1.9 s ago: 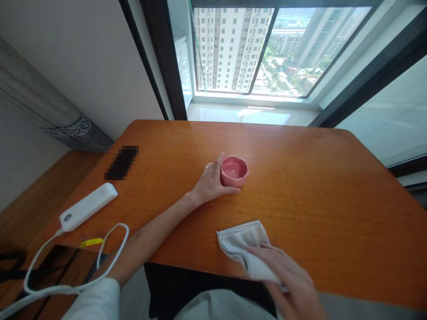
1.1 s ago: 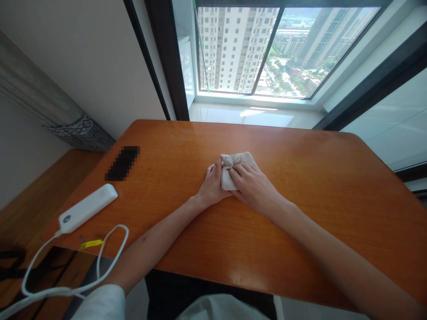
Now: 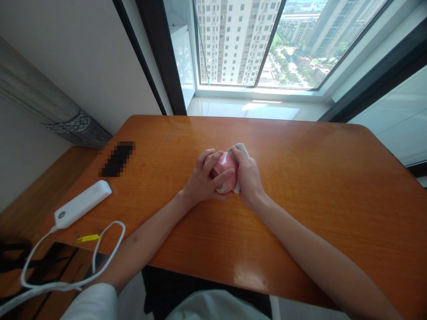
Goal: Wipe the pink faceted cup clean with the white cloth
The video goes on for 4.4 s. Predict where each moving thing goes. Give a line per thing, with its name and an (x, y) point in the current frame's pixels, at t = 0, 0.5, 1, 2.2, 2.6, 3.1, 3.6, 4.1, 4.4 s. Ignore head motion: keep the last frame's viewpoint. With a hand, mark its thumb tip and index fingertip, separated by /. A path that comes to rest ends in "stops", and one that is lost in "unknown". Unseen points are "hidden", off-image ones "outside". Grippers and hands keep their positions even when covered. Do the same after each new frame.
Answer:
pink faceted cup: (225, 172) (217, 171) (220, 179) (215, 179) (222, 176) (213, 180) (223, 176) (214, 177) (225, 174)
white cloth: (240, 156) (226, 181) (231, 189) (231, 178) (234, 185) (228, 184) (237, 187) (223, 183) (239, 188)
left hand: (231, 193)/(227, 171) (202, 170)/(220, 150) (228, 207)/(228, 172) (205, 170)/(219, 161) (227, 207)/(221, 158) (206, 181)/(219, 163) (228, 211)/(225, 173) (207, 163)/(225, 157) (229, 212)/(225, 175)
right hand: (233, 147)/(237, 163) (215, 187)/(221, 196) (230, 147)/(222, 165) (224, 173)/(220, 191) (240, 147)/(223, 164) (211, 191)/(223, 199) (239, 144)/(218, 165) (208, 188)/(224, 196) (239, 143)/(219, 164)

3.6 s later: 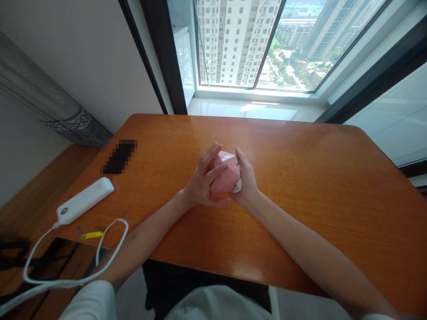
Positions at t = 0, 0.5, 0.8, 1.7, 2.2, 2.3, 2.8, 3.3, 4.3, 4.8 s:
pink faceted cup: (225, 172) (216, 173) (227, 171) (226, 172) (218, 171) (226, 168) (219, 172) (224, 176) (218, 173) (232, 170)
white cloth: (238, 183) (225, 179) (240, 184) (240, 183) (235, 166) (240, 171) (228, 182) (239, 188) (232, 182) (238, 183)
left hand: (229, 207)/(227, 169) (209, 160)/(226, 154) (230, 208)/(227, 171) (231, 204)/(230, 178) (204, 159)/(219, 145) (221, 192)/(213, 144) (211, 171)/(223, 157) (229, 206)/(223, 172) (218, 187)/(214, 156) (232, 209)/(224, 162)
right hand: (241, 142)/(220, 162) (211, 184)/(226, 192) (240, 141)/(221, 161) (236, 139)/(222, 160) (227, 158)/(228, 181) (243, 141)/(232, 167) (209, 190)/(227, 193) (233, 141)/(218, 163) (232, 152)/(228, 176) unknown

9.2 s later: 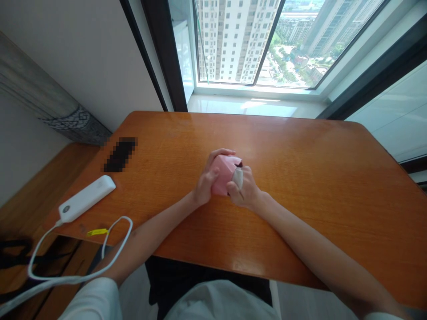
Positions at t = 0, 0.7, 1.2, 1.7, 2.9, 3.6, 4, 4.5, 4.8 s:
pink faceted cup: (224, 174) (225, 174) (232, 175) (230, 176) (232, 170) (230, 174) (229, 170) (231, 177) (231, 178)
white cloth: (238, 178) (235, 191) (243, 187) hidden (247, 183) (245, 185) (243, 185) (245, 185) (247, 185)
left hand: (217, 169)/(228, 156) (222, 182)/(227, 153) (235, 207)/(238, 160) (228, 202)/(233, 157) (234, 200)/(229, 149) (233, 200)/(229, 150) (238, 192)/(224, 146) (228, 198)/(236, 160) (227, 200)/(235, 159)
right hand: (226, 183)/(229, 189) (241, 159)/(227, 177) (239, 151)/(222, 160) unknown

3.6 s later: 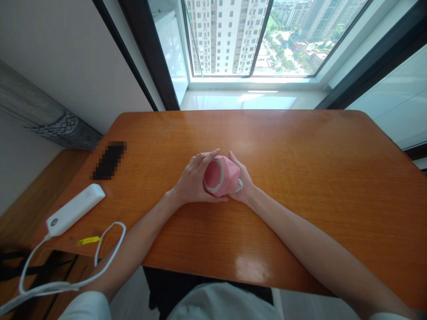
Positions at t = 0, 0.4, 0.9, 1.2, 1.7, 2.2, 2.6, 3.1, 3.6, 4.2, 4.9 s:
left hand: (227, 203)/(220, 151) (231, 195)/(215, 146) (221, 201)/(226, 162) (220, 203)/(224, 162) (221, 206)/(223, 161) (221, 205)/(222, 161) (222, 204)/(222, 161) (222, 203)/(222, 160) (223, 203)/(223, 158) (228, 200)/(223, 156) (232, 197)/(217, 157)

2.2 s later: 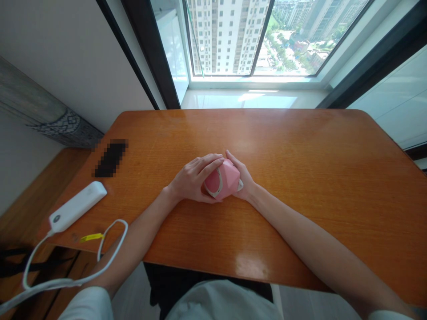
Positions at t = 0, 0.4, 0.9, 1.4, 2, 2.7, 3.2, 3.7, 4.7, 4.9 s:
pink faceted cup: (223, 179) (223, 179) (223, 178) (223, 178) (223, 175) (224, 174) (223, 175) (221, 175) (229, 171) (229, 171)
white cloth: (241, 185) (241, 185) (241, 185) (241, 185) (241, 183) (239, 186) (236, 186) (233, 185) (248, 176) (248, 177)
left hand: (222, 203)/(223, 159) (222, 202)/(224, 159) (223, 201)/(223, 158) (224, 201)/(224, 156) (229, 198)/(224, 154) (233, 195)/(218, 155) (231, 194)/(218, 157) (222, 181)/(222, 161) (229, 192)/(223, 152) (227, 192)/(223, 153)
right hand: (224, 152)/(215, 162) (225, 151)/(216, 163) (226, 151)/(216, 163) (226, 151)/(217, 163) (227, 151)/(218, 159) (229, 146)/(214, 162) (242, 147)/(221, 170) (235, 158)/(222, 174) (230, 141)/(225, 158) (231, 140)/(226, 158)

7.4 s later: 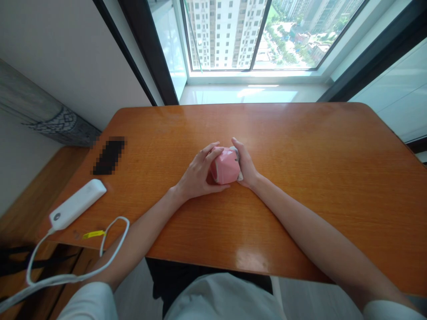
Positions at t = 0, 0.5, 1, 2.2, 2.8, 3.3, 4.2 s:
white cloth: (240, 173) (236, 179) (237, 179) (236, 180) (234, 180) (235, 179) hidden
left hand: (229, 188)/(223, 149) (229, 182)/(217, 151) (228, 190)/(223, 154) (226, 197)/(224, 152) (225, 187)/(218, 146) (227, 190)/(222, 151) (225, 195)/(219, 148)
right hand: (233, 136)/(228, 159) (234, 141)/(217, 162) (236, 139)/(219, 160) (234, 143)/(216, 162) (233, 150)/(225, 171) (235, 149)/(225, 168) unknown

